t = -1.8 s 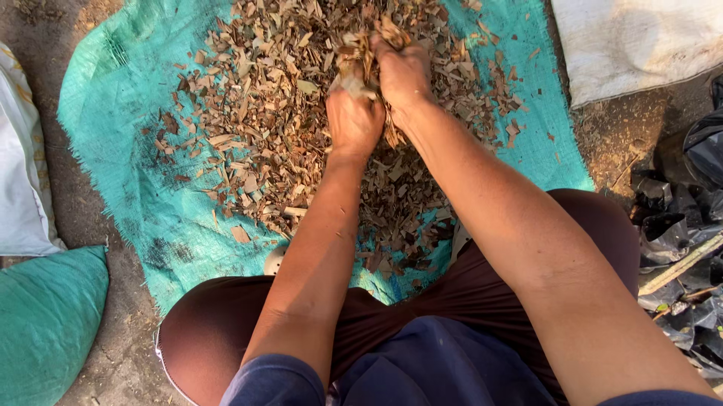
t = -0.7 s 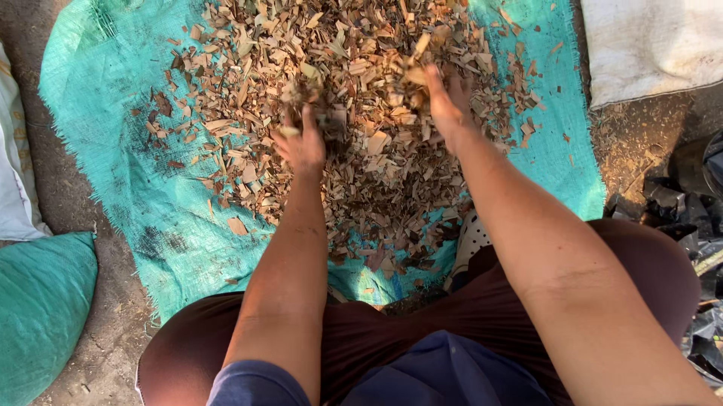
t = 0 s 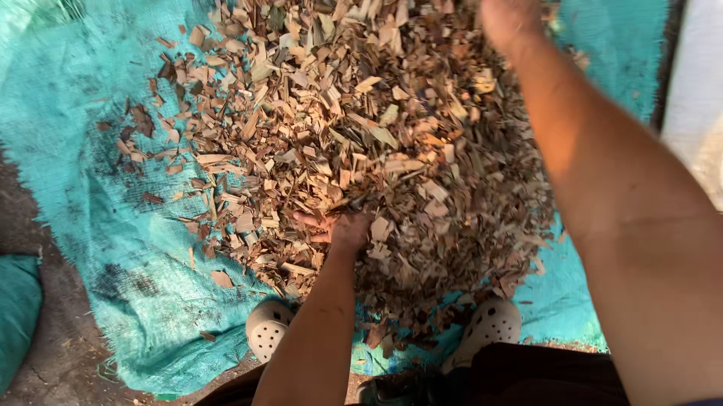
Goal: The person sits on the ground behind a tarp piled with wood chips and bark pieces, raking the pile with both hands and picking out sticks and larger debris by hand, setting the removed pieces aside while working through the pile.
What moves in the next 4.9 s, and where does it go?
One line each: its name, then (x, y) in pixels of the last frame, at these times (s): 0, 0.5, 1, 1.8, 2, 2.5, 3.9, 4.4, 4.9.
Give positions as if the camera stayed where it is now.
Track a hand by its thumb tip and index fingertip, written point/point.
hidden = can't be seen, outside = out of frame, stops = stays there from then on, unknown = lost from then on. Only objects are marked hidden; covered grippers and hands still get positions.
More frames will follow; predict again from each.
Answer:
pile of wood chips and dry leaf pieces: (367, 147) (367, 136) (349, 146) (356, 143) (369, 148) (371, 156) (396, 192) (409, 194) (415, 211)
left hand: (371, 216)/(374, 207) (373, 240)/(376, 226) (371, 240)/(375, 224) (307, 121)/(266, 116) (334, 123)/(299, 132) (409, 156)/(362, 142) (374, 208)/(324, 204) (394, 210)/(368, 180) (383, 196)/(388, 168)

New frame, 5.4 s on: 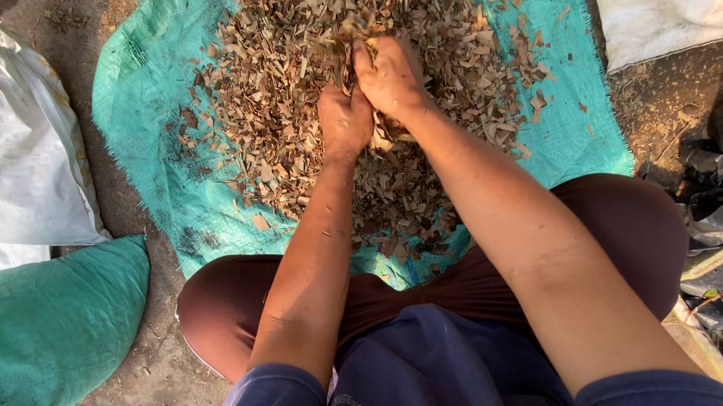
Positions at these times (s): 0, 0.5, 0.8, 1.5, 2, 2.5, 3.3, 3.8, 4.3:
pile of wood chips and dry leaf pieces: (364, 96) (362, 93) (357, 97) (351, 105) (356, 101) (354, 103) (352, 112) (362, 132) (356, 121)
left hand: (356, 79)/(361, 84) (370, 95)/(366, 111) (340, 72)/(329, 57) (322, 77)/(314, 74) (328, 94)/(332, 96) (304, 137)/(289, 151) (315, 167)/(316, 169) (333, 117)/(347, 120) (304, 170)/(286, 180)
right hand: (360, 46)/(363, 66) (348, 76)/(355, 78) (391, 55)/(383, 59) (406, 50)/(412, 76) (396, 86)/(422, 93) (462, 81)/(483, 81) (458, 123)/(478, 122) (407, 104)/(400, 111) (463, 118)/(487, 122)

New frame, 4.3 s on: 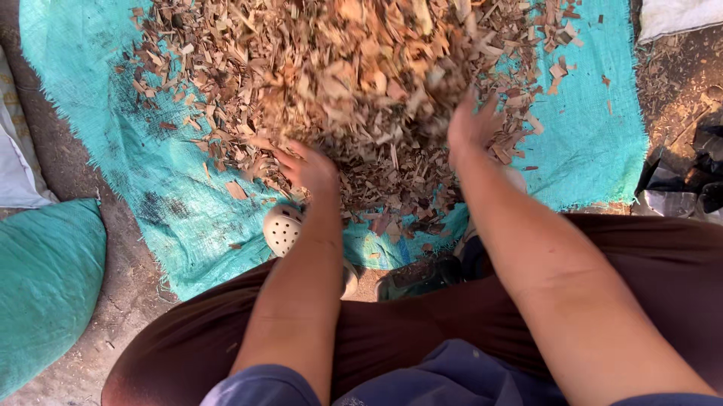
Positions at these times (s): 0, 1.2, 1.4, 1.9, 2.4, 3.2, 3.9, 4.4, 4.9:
pile of wood chips and dry leaf pieces: (350, 79) (346, 59) (340, 54) (330, 37) (330, 30) (338, 11) (359, 28) (353, 29) (344, 32)
left hand: (286, 133)/(265, 145) (236, 102)/(230, 121) (262, 83)/(262, 90) (367, 33)/outside (358, 30)/(325, 17) outside outside outside outside
right hand: (474, 84)/(498, 90) (500, 54)/(521, 61) (470, 41)/(485, 46) (394, 26)/outside (387, 30)/(408, 11) outside outside outside outside

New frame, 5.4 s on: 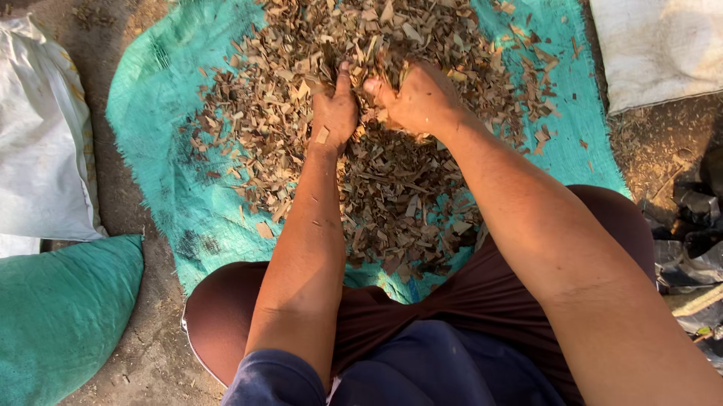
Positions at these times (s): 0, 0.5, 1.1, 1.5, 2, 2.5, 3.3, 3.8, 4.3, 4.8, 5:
pile of wood chips and dry leaf pieces: (367, 113) (371, 114) (364, 125) (363, 124) (360, 121) (358, 127) (356, 129) (368, 150) (378, 176) stops
left hand: (344, 65)/(325, 73) (358, 77)/(344, 100) (337, 71)/(336, 58) (355, 71)/(367, 89) (333, 104)/(346, 97) (354, 76)/(362, 81) (376, 87)/(380, 88) (294, 161)/(273, 177) (325, 211)/(309, 227) (374, 240)/(361, 249) (403, 245)/(401, 245)
right hand: (376, 89)/(405, 102) (380, 71)/(395, 77) (374, 65)/(376, 73) (394, 85)/(399, 91) (365, 109)/(362, 101) (381, 68)/(378, 58) (387, 87)/(393, 107) (461, 132)/(491, 131) (466, 173)/(488, 179) (431, 226)/(452, 232) (403, 237)/(410, 241)

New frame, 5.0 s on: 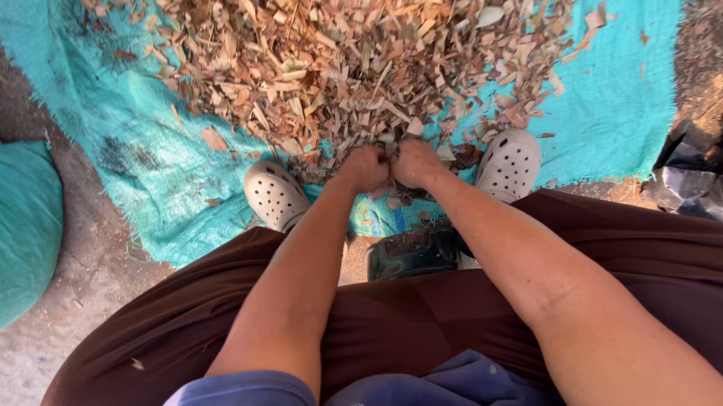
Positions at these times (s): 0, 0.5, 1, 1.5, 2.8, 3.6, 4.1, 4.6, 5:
pile of wood chips and dry leaf pieces: (356, 62) outside outside outside outside outside outside outside outside
left hand: (390, 160)/(386, 160) outside outside outside unknown
right hand: (390, 151)/(398, 155) outside outside outside outside outside outside unknown

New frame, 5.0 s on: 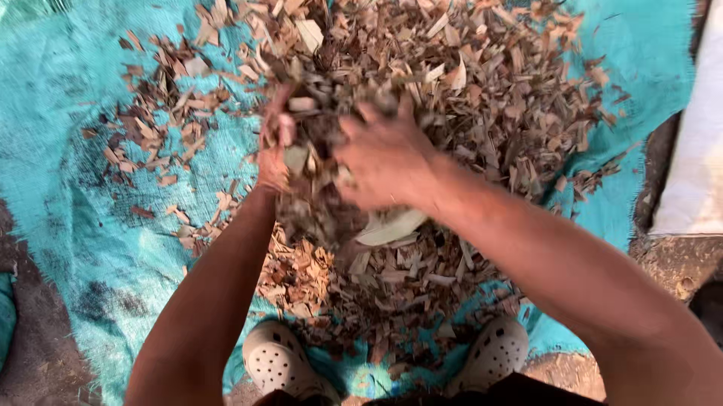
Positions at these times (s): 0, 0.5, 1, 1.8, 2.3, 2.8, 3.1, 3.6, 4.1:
pile of wood chips and dry leaf pieces: (401, 158) (396, 163) (405, 183) (420, 203) (414, 207) (424, 218) (424, 231) (432, 234) (436, 249)
left hand: (315, 153)/(291, 89) (310, 109)/(324, 84) (423, 161)/(415, 126) (413, 185)/(377, 150) (390, 172)/(350, 160) (422, 185)/(397, 158) (432, 194)/(434, 187) (455, 210)/(455, 204) (447, 219)/(453, 207)
right hand: (344, 193)/(346, 165) (542, 124)/(533, 122) (434, 150)/(446, 112) (405, 212)/(411, 176) (464, 199)/(463, 163) (448, 193)/(459, 164) (451, 197)/(437, 175) (476, 192)/(439, 176) (491, 189)/(471, 182)

